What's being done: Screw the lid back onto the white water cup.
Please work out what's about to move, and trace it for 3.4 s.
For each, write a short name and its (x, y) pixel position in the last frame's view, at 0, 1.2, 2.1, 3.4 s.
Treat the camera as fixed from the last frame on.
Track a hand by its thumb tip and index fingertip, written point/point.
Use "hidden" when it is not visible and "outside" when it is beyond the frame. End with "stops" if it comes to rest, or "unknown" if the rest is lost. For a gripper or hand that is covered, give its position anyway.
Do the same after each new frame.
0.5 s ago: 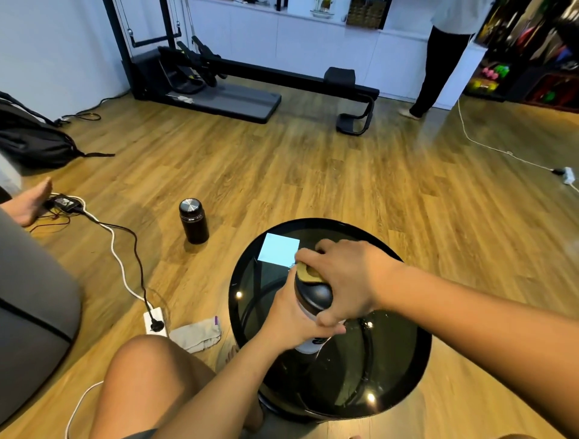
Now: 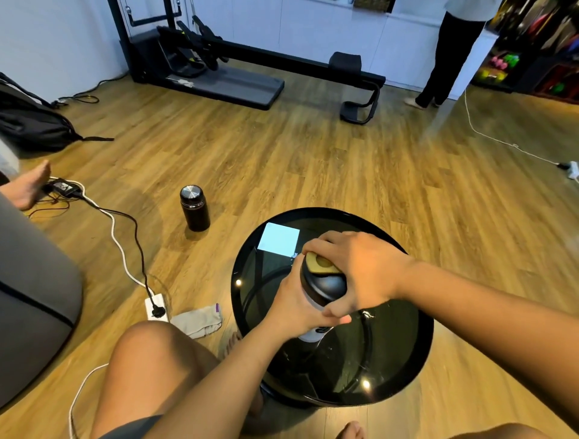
left hand: (348, 321)/(318, 256) (347, 316)/(324, 259) (348, 312)/(304, 244) (350, 313)/(319, 258)
right hand: (324, 313)/(306, 251) (334, 251)/(355, 251) (310, 282)/(344, 232) (304, 286)/(312, 247)

